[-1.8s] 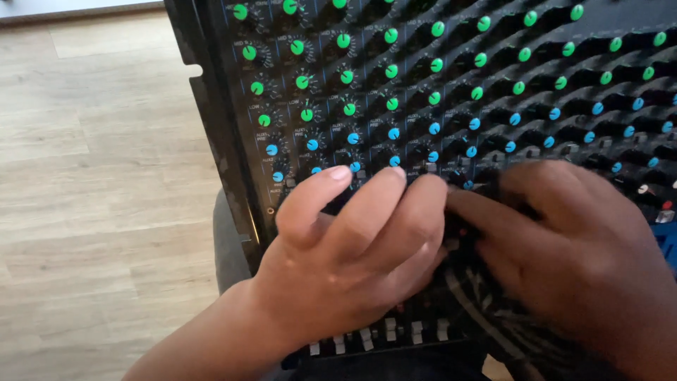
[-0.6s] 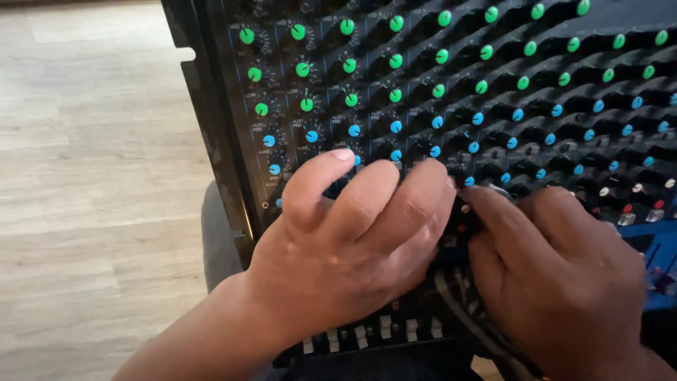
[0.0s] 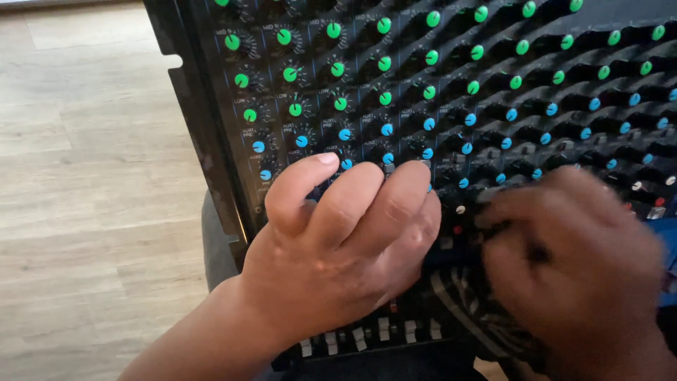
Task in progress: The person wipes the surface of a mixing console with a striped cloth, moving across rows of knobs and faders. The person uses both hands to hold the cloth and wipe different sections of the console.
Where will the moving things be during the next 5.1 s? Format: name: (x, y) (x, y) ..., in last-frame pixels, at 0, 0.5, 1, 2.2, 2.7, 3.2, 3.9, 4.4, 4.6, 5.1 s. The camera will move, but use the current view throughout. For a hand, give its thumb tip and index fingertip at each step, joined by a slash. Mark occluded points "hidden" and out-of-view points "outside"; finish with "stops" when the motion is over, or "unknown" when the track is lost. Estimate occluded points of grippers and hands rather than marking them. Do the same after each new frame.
dark striped cloth: (471, 302) (464, 302) (466, 312) (466, 312) (464, 308) (464, 308) (473, 315) (476, 322) (472, 315) (467, 308)
left hand: (430, 204)/(422, 207) (420, 213)/(420, 213) (414, 219)/(422, 210) (441, 241)/(434, 229) (435, 256)/(436, 222) (451, 238)/(438, 219) (452, 234)/(432, 224) (449, 231)/(428, 220) (427, 244)/(418, 250) (400, 267)/(404, 259)
right hand: (515, 214)/(490, 216) (478, 226)/(461, 202) (479, 241)/(464, 218) (481, 233)/(463, 215) (475, 212)/(476, 215) (471, 215)/(467, 223) (470, 212)/(473, 215) (467, 222)/(470, 215) (461, 220)/(465, 219) (454, 256)/(474, 231)

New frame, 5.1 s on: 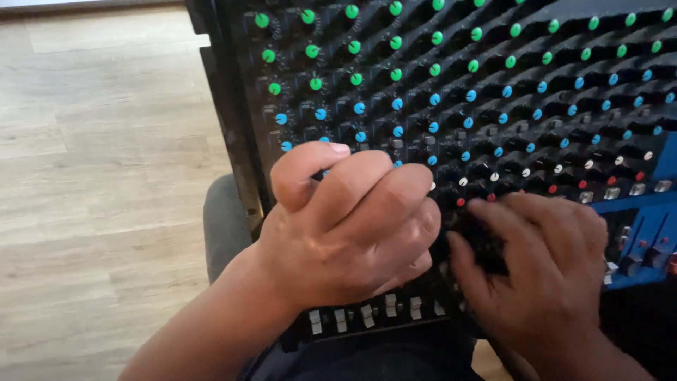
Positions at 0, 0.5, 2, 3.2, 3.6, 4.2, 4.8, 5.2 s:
dark striped cloth: (471, 277) (443, 282) (525, 282) (530, 263) (591, 202) (594, 171) (595, 172) (598, 155)
left hand: (416, 221)/(418, 218) (408, 230)/(410, 216) (413, 221)/(419, 212) (412, 227)/(419, 218) (540, 60)/(488, 79) outside outside outside
right hand: (456, 231)/(475, 205) (446, 198)/(453, 203) (655, 219)/(651, 235) (608, 183)/(573, 186) outside (501, 15)/outside outside outside

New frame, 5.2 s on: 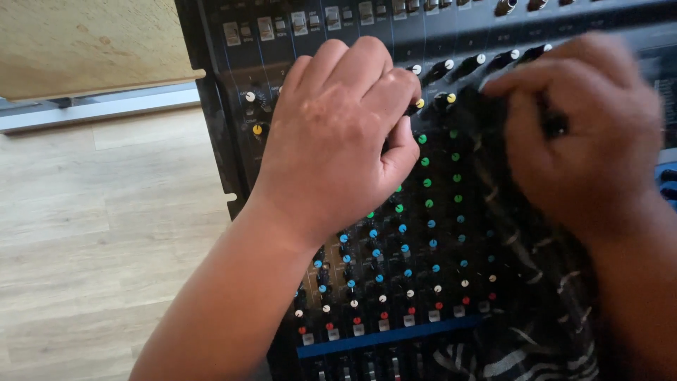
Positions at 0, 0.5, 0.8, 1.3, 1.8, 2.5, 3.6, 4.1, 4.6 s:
dark striped cloth: (540, 275) (531, 293) (523, 271) (534, 293) (571, 287) (551, 301) (521, 346) (563, 291) (550, 303)
left hand: (392, 116)/(399, 100) (392, 118)/(396, 89) (402, 128)/(418, 84) (462, 142)/(485, 129) (467, 134)/(470, 142) (421, 106)/(427, 118) (388, 127)/(406, 108) (383, 130)/(407, 114) (439, 144)/(454, 102)
right hand: (527, 75)/(491, 87) (433, 111)/(418, 93) (497, 97)/(466, 77) (524, 166)/(505, 134) (484, 163)/(497, 134) (471, 138)/(456, 132) (429, 191)/(430, 135) (557, 114)/(528, 108) (465, 135)/(461, 132)

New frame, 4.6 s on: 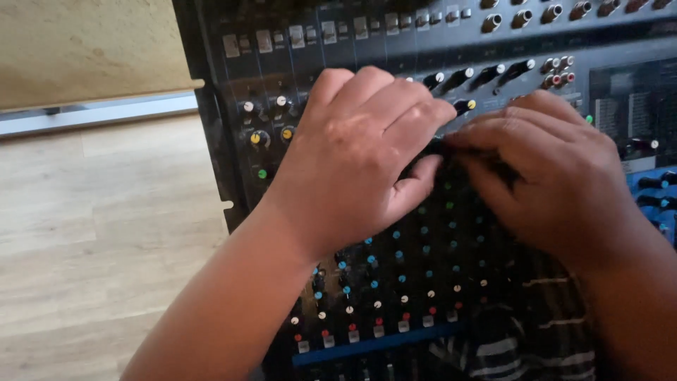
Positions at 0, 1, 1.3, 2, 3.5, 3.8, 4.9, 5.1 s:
dark striped cloth: (540, 307) (538, 310) (531, 312) (534, 320) (528, 322) (534, 312) stops
left hand: (432, 155)/(446, 115) (427, 163)/(410, 170) (425, 161)/(409, 165) (420, 167)/(405, 178) (390, 172)/(410, 145) (387, 172)/(413, 143) (434, 169)/(406, 175) (426, 161)/(416, 170)
right hand: (456, 146)/(452, 143) (466, 164)/(451, 162) (458, 159)/(455, 146) (476, 172)/(451, 161) (462, 185)/(459, 179) (490, 182)/(483, 173) (468, 182)/(458, 178) (467, 174)/(461, 180)

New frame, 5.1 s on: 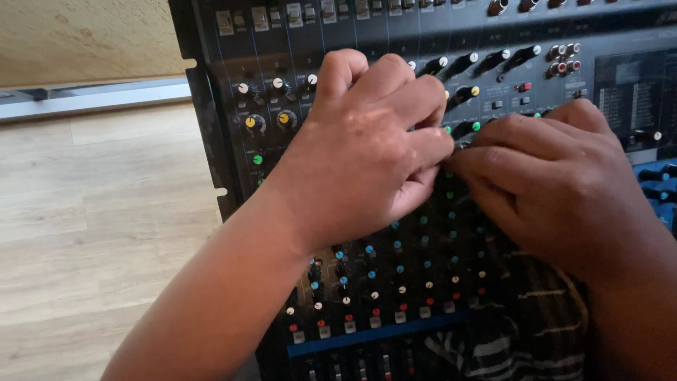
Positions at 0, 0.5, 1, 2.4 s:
dark striped cloth: (529, 302) (529, 303) (525, 324) (525, 321)
left hand: (427, 149)/(417, 158) (413, 152)/(410, 155) (411, 163)/(410, 161) (416, 175)/(410, 176)
right hand: (469, 163)/(462, 169) (467, 173)/(453, 174) (461, 182)/(460, 178) (459, 166)/(458, 162)

